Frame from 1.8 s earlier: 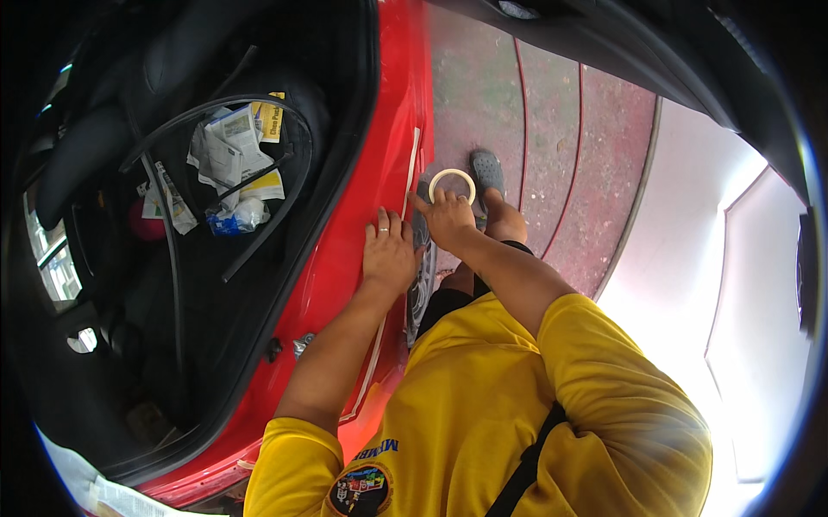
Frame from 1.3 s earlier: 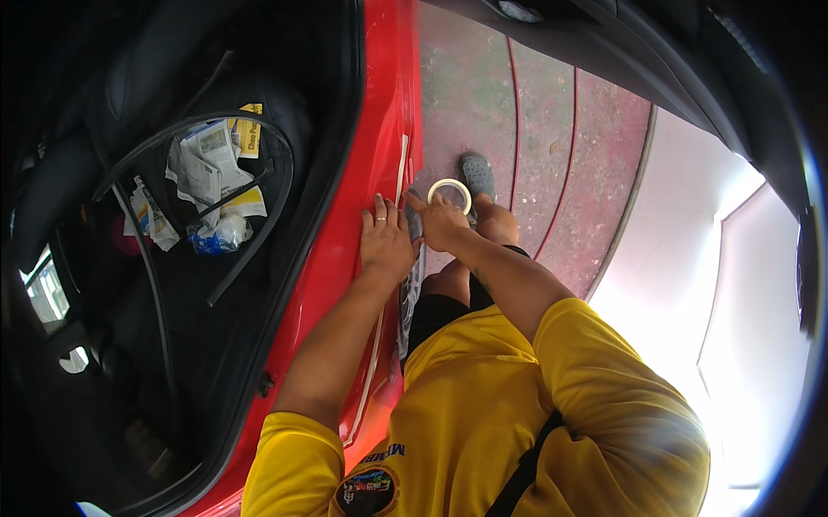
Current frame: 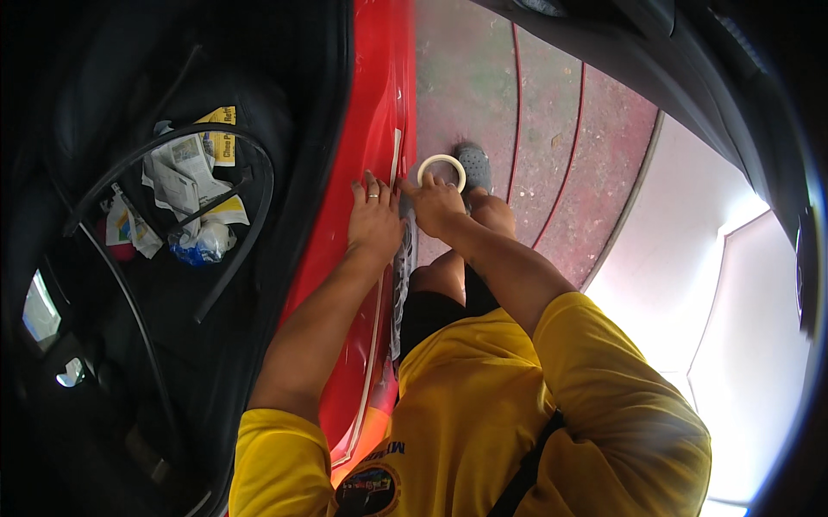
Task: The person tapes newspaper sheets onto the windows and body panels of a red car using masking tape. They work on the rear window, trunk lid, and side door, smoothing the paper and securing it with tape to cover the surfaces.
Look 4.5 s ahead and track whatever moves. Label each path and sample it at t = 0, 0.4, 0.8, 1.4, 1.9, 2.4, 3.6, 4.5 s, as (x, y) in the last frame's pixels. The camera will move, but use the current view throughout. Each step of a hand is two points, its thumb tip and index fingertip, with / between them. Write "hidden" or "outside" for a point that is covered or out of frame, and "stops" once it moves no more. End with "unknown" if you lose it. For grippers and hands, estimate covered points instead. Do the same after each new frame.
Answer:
roll of masking tape: (441, 174) (445, 182) (444, 176) (438, 144) (444, 146) (554, 223) hidden (638, 226)
left hand: (402, 219)/(387, 187) (397, 201)/(389, 185) (397, 190)/(393, 186) (401, 192)/(392, 176) (412, 182)/(393, 161) (413, 239)/(391, 209) (409, 380)/(378, 349) (427, 408)/(417, 389)
right hand: (418, 209)/(401, 181) (423, 213)/(400, 176) (420, 207)/(400, 169) (423, 179)/(401, 143) (429, 171)/(407, 130) (523, 222)/(539, 184) (547, 205)/(560, 156) (650, 205)/(650, 182)

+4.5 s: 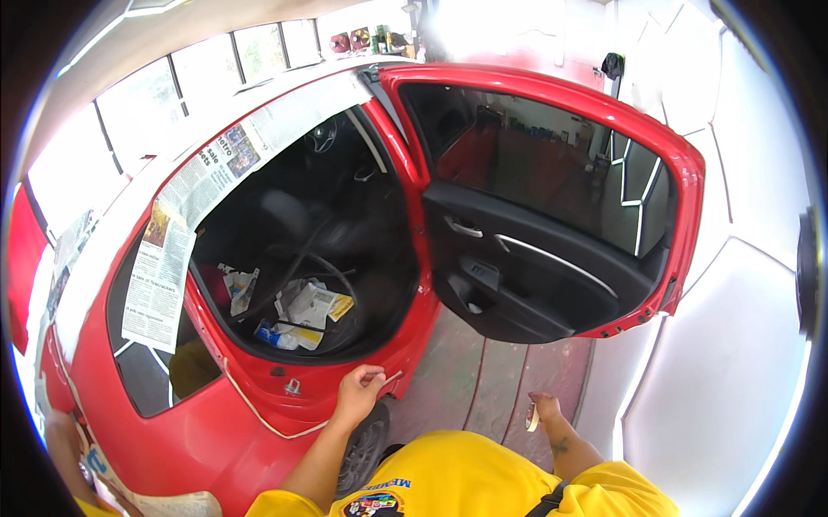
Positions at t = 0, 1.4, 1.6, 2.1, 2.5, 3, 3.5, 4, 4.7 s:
roll of masking tape: (533, 417) (634, 337) (616, 340) (597, 338) (561, 316) (552, 274) (544, 248) (552, 239) (569, 220)
red rear car door: (550, 207) (401, 286) (356, 283) (331, 273) (337, 254) stops
left hand: (387, 375)/(386, 369) (457, 396)/(362, 384) (286, 369)/(241, 369) (242, 330)/(191, 345) (398, 334)/(375, 325) (506, 224)/(503, 229) (586, 125)/(581, 133) (605, 129)/(600, 135) (628, 151)/(622, 154)
right hand: (535, 397)/(536, 389) (616, 362)/(620, 335) (601, 355)/(604, 329) (592, 350)/(587, 320) (565, 328)/(566, 299) (588, 352)/(587, 343) (537, 248)/(529, 248) (547, 240)/(537, 240) (572, 221)/(560, 222)

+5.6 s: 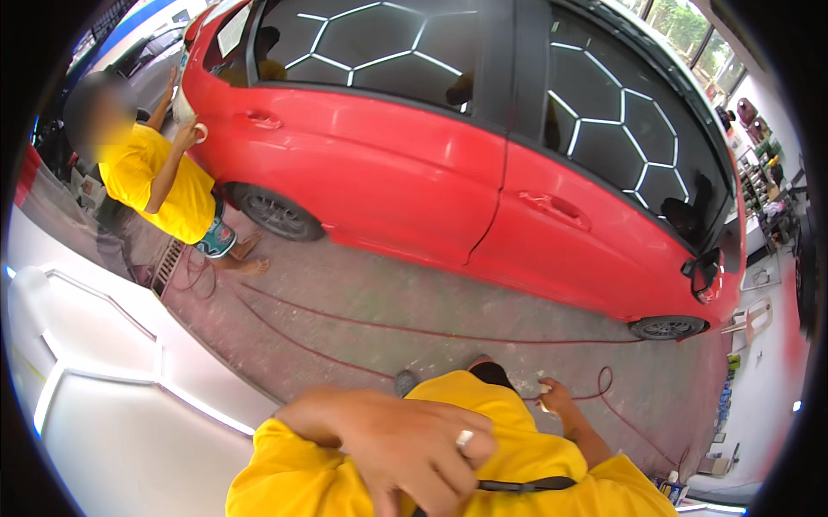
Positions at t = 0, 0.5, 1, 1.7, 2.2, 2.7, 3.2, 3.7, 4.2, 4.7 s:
roll of masking tape: (543, 401) (551, 326) (641, 306) (671, 279) (665, 270) (704, 230) (745, 126) (709, 165) (722, 191) (710, 193)
folded newspaper sheet: hidden hidden hidden outside (630, 5) outside (675, 35) (669, 147) (644, 137) (634, 122)
left hand: outside/(419, 513) (630, 423)/(672, 403) (650, 15)/(637, 8) outside outside unknown
right hand: (537, 399)/(537, 380) (546, 334)/(552, 314) (646, 287)/(640, 291) (685, 268)/(681, 275) (675, 259)/(673, 265) (703, 222)/(704, 222) (698, 120)/(733, 95) (688, 173)/(690, 168) (700, 183)/(701, 182) (687, 173)/(690, 178)

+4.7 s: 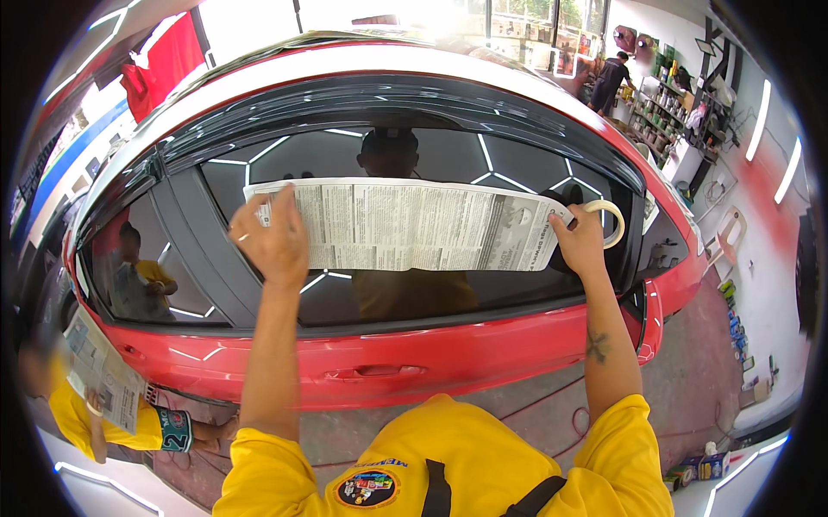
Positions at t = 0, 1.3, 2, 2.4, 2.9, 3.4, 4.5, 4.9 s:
roll of masking tape: (600, 225) (575, 247) (598, 236) (596, 226) (605, 212) (599, 212) (601, 225) (602, 255)
folded newspaper sheet: (408, 225) (402, 232) (408, 232) (413, 239) (422, 233) (420, 235) (424, 235) (428, 236)
left hand: (289, 203)/(285, 187) (401, 228)/(323, 184) (307, 226)/(287, 184) (277, 220)/(270, 202) (259, 206)/(258, 202) (253, 216)/(261, 201) (259, 214)/(274, 196) (271, 233)/(266, 202)
right hand: (551, 219)/(561, 219) (508, 241)/(542, 204) (542, 250)/(567, 226) (561, 240)/(569, 239) (571, 224)/(572, 216) (574, 235)/(569, 224) (574, 238)/(571, 231) (558, 260)/(564, 235)

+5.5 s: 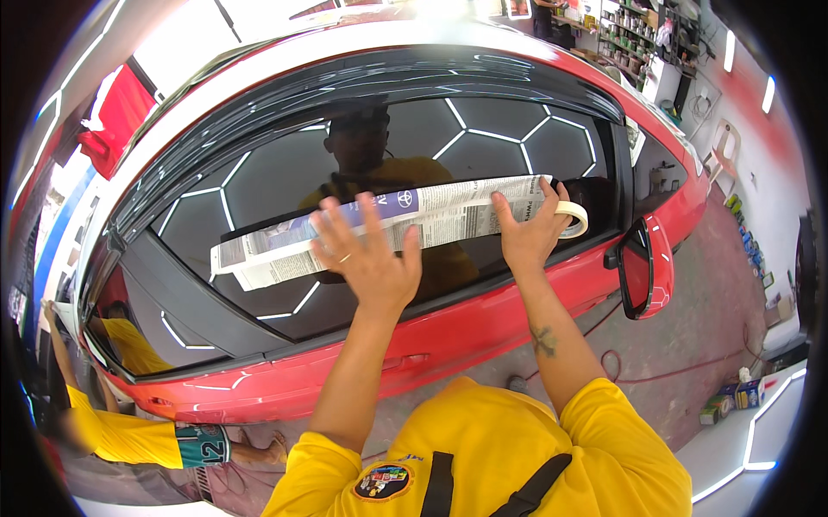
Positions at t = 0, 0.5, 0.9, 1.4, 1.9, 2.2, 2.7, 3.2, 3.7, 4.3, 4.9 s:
roll of masking tape: (568, 220) (565, 223) (516, 234) (552, 224) (583, 220) (569, 223) (556, 250) (503, 238) (467, 180) (495, 259) (554, 232)
folded newspaper sheet: (388, 224) (386, 222) (382, 226) (385, 220) (391, 220) (373, 236) (456, 368) (425, 332) (360, 242) (373, 242) (378, 241)
left hand: (408, 228)/(359, 194) (407, 229)/(402, 191) (410, 227)/(404, 189) (407, 227)/(399, 190) (260, 256)/(218, 223) (295, 284)/(301, 271) (476, 366)/(500, 360) (354, 327)/(369, 296) (359, 250)/(332, 217) (358, 245)/(316, 212) (359, 246)/(318, 213)
right hand: (493, 199)/(544, 182) (492, 199)/(542, 181) (440, 232)/(458, 193) (488, 209)/(508, 173) (516, 202)/(543, 174) (502, 246)/(511, 240) (526, 334)/(500, 260) (472, 303)/(481, 295) (412, 220)/(433, 214) (434, 261)/(445, 223) (536, 242)/(569, 214)

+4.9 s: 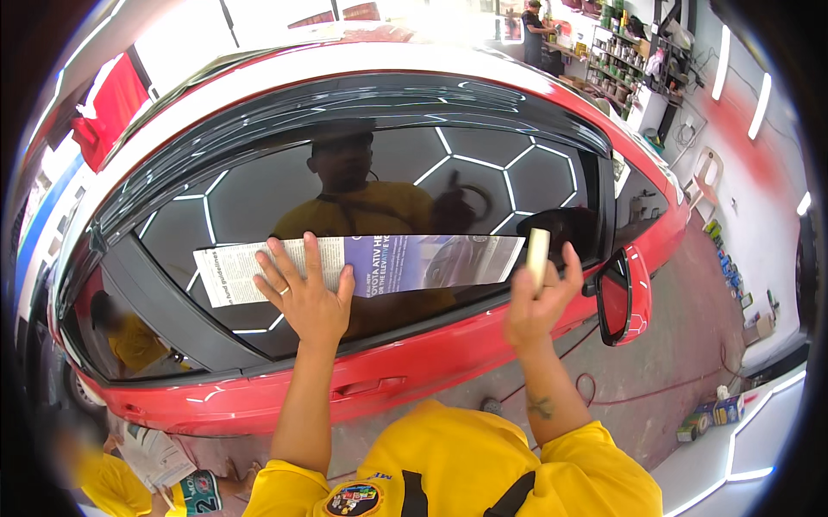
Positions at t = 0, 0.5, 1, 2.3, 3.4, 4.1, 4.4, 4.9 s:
roll of masking tape: (537, 261) (277, 229) (292, 222) (311, 218) (312, 237) (322, 247) (319, 248) (316, 248)
folded newspaper sheet: (362, 265) (396, 248) (380, 262) (333, 266) (327, 275) (325, 279) (324, 280) (333, 275)
left hand: (342, 269)/(304, 233) (334, 267)/(292, 236) (239, 276)/(202, 245) (300, 260)/(281, 240) (166, 262)/(164, 266) (209, 255)/(208, 256) (208, 253)/(205, 256) (270, 265)/(198, 257)
right hand: (519, 271)/(551, 244) (290, 271)/(286, 253) (297, 269)/(292, 253) (309, 263)/(307, 245) (312, 275)/(331, 258) (329, 279)/(347, 256) (327, 279)/(343, 258) (323, 280)/(337, 260)

